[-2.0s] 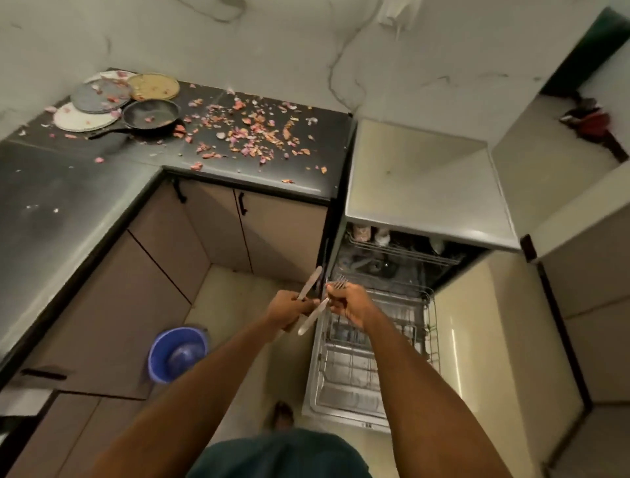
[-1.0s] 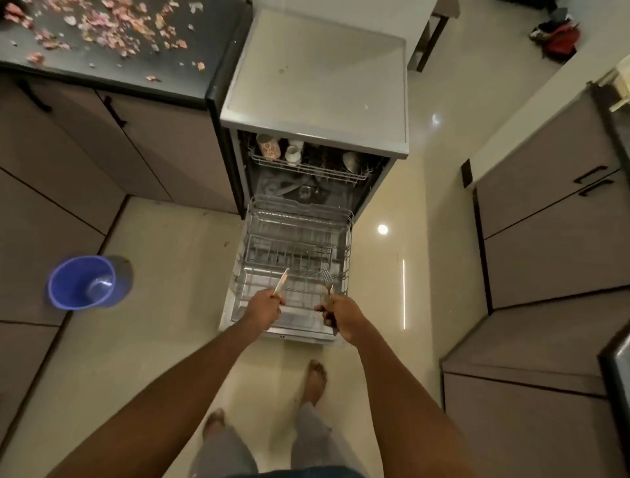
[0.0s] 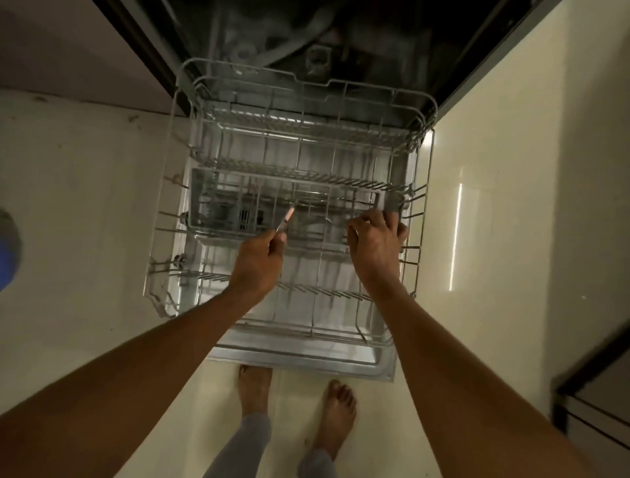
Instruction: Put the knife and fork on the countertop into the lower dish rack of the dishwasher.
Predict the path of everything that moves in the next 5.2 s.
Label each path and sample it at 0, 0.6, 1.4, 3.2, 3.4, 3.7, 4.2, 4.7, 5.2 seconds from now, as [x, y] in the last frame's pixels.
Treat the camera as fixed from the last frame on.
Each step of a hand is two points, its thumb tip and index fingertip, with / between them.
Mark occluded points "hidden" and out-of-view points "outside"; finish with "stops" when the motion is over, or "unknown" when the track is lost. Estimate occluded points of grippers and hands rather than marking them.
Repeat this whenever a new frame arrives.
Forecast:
metal table knife: [282, 225] [290, 215] [312, 231] hidden hidden hidden hidden hidden hidden
metal fork: [352, 217] [338, 202] [345, 203] hidden hidden hidden hidden hidden hidden
left hand: [282, 234]/[288, 246] [287, 225]/[288, 236] [300, 240]/[299, 248] unknown
right hand: [354, 233]/[353, 226] [345, 229]/[340, 214] [355, 231]/[362, 207] [386, 239]/[379, 234] [392, 250]/[383, 263] [442, 346]/[423, 363] unknown

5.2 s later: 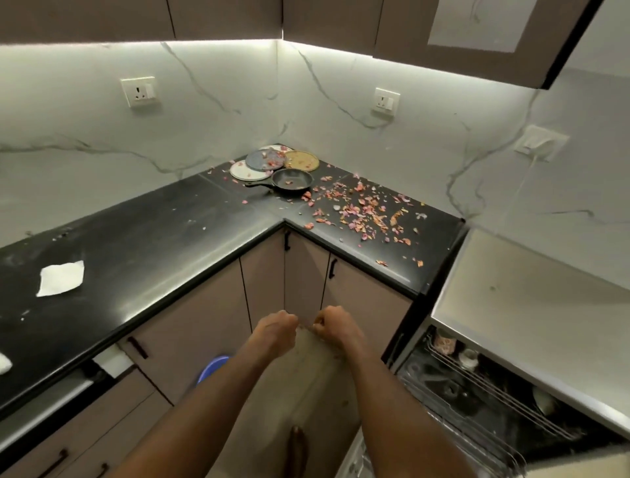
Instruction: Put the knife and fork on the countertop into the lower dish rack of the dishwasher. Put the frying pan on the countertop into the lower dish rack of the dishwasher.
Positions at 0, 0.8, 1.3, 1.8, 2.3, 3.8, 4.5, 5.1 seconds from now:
small black frying pan: [290, 181] [290, 181] [290, 181] [290, 181] [293, 180] [306, 154] [331, 171] [384, 226]
left hand: [289, 326]/[290, 329] [305, 215]/[308, 218] [296, 194]/[296, 196] [274, 179]/[273, 176] [274, 188]/[271, 187] [293, 179]/[295, 178] [312, 182]/[312, 177] [351, 235]/[360, 233]
right hand: [318, 325]/[316, 330] [323, 218]/[321, 223] [308, 193]/[307, 198] [289, 188]/[286, 188] [287, 187]/[285, 190] [305, 166]/[307, 167] [312, 178]/[312, 183] [354, 233]/[354, 237]

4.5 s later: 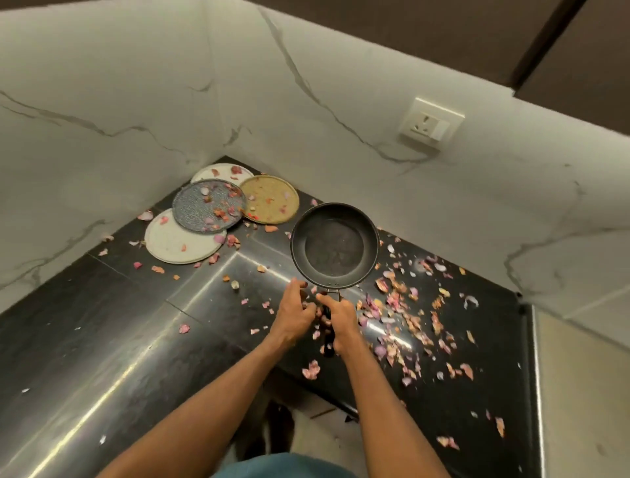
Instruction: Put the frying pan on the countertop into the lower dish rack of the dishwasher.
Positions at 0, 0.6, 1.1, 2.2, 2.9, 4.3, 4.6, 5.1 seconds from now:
small black frying pan: [334, 248] [446, 373] outside outside outside outside outside outside
left hand: [314, 305]/[312, 290] [422, 468]/[428, 438] outside outside outside outside outside outside
right hand: [314, 297]/[313, 304] [415, 433]/[414, 439] outside outside outside outside outside outside

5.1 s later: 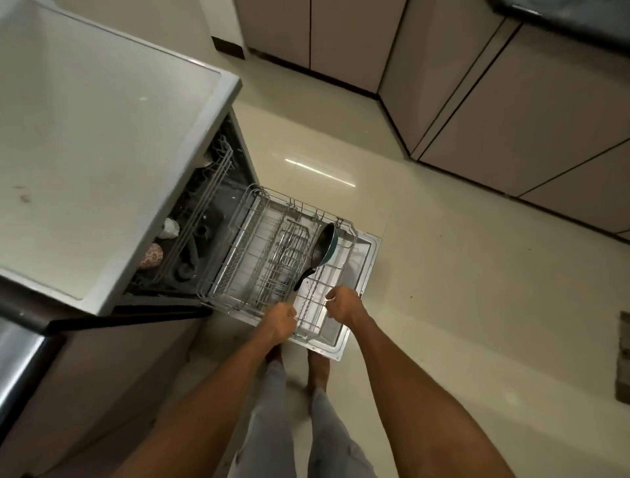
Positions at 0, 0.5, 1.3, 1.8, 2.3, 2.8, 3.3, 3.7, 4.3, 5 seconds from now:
left hand: [286, 323]/[293, 322] [257, 342]/[263, 344] [299, 306]/[302, 303] [302, 300]/[304, 295] [307, 299]/[307, 284] [311, 300]/[307, 290] [322, 300]/[313, 289] [307, 297]/[304, 286] [223, 352]/[224, 348] outside
right hand: [332, 306]/[328, 302] [296, 328]/[294, 331] [326, 270]/[330, 259] [325, 253]/[341, 238] [327, 251]/[333, 241] [325, 253]/[336, 236] [320, 251]/[338, 239] [319, 267]/[325, 268] [241, 351]/[250, 348] outside

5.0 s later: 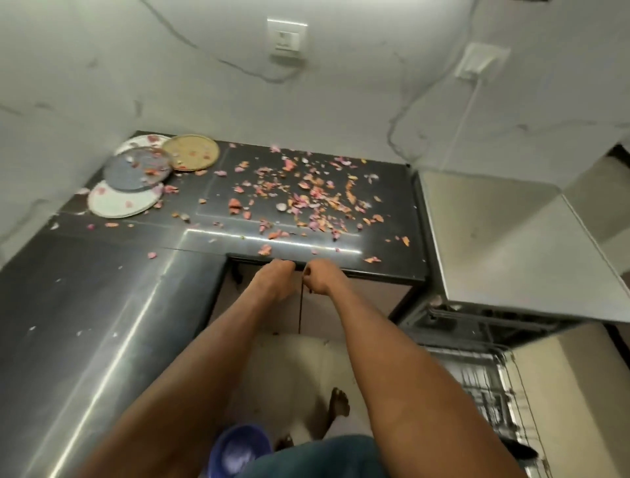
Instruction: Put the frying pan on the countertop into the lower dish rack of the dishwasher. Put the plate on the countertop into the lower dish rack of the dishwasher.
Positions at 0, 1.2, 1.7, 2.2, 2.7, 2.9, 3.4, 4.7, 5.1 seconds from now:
gray speckled plate: [138, 169] [138, 169] [138, 169] [142, 166] [171, 152] [183, 155] [188, 159] [359, 216] [430, 257]
left hand: [292, 277]/[291, 276] [189, 207]/[192, 211] [151, 191]/[141, 188] [146, 195]/[138, 186] [156, 169]/[148, 168] [172, 175]/[169, 171] [168, 176]/[169, 170] [339, 213]/[325, 216] [416, 244]/[393, 249]
right hand: [308, 280]/[308, 286] [214, 195]/[212, 203] [183, 184]/[180, 188] [170, 176]/[170, 177] [203, 171]/[199, 169] [215, 171]/[207, 163] [216, 163]/[206, 157] [381, 230]/[382, 226] [445, 285]/[448, 283]

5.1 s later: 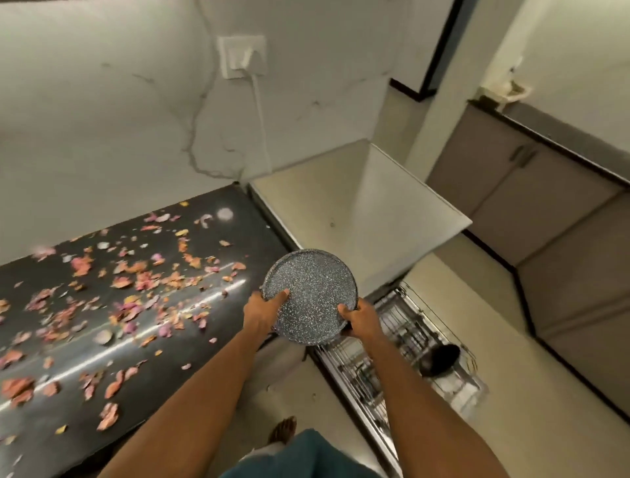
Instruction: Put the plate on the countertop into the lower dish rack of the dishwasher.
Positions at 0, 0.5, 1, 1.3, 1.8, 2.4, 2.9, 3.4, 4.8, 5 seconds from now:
gray speckled plate: [309, 296] [396, 356] [404, 377] [384, 379] [355, 360] [352, 351] [352, 350] [352, 351] [358, 345] [356, 345]
left hand: [288, 289]/[270, 297] [364, 347]/[354, 346] [372, 367]/[370, 368] [360, 366]/[354, 368] [337, 347]/[333, 344] [336, 338]/[332, 335] [338, 336]/[337, 333] [338, 337]/[336, 335] [344, 331]/[344, 332] [342, 331]/[341, 330]
right hand: [339, 310]/[339, 308] [420, 383]/[423, 377] [422, 401]/[426, 413] [401, 397]/[402, 405] [366, 386]/[373, 385] [362, 376]/[368, 373] [360, 375]/[367, 373] [363, 377]/[368, 373] [372, 372]/[368, 369] [371, 372]/[367, 371]

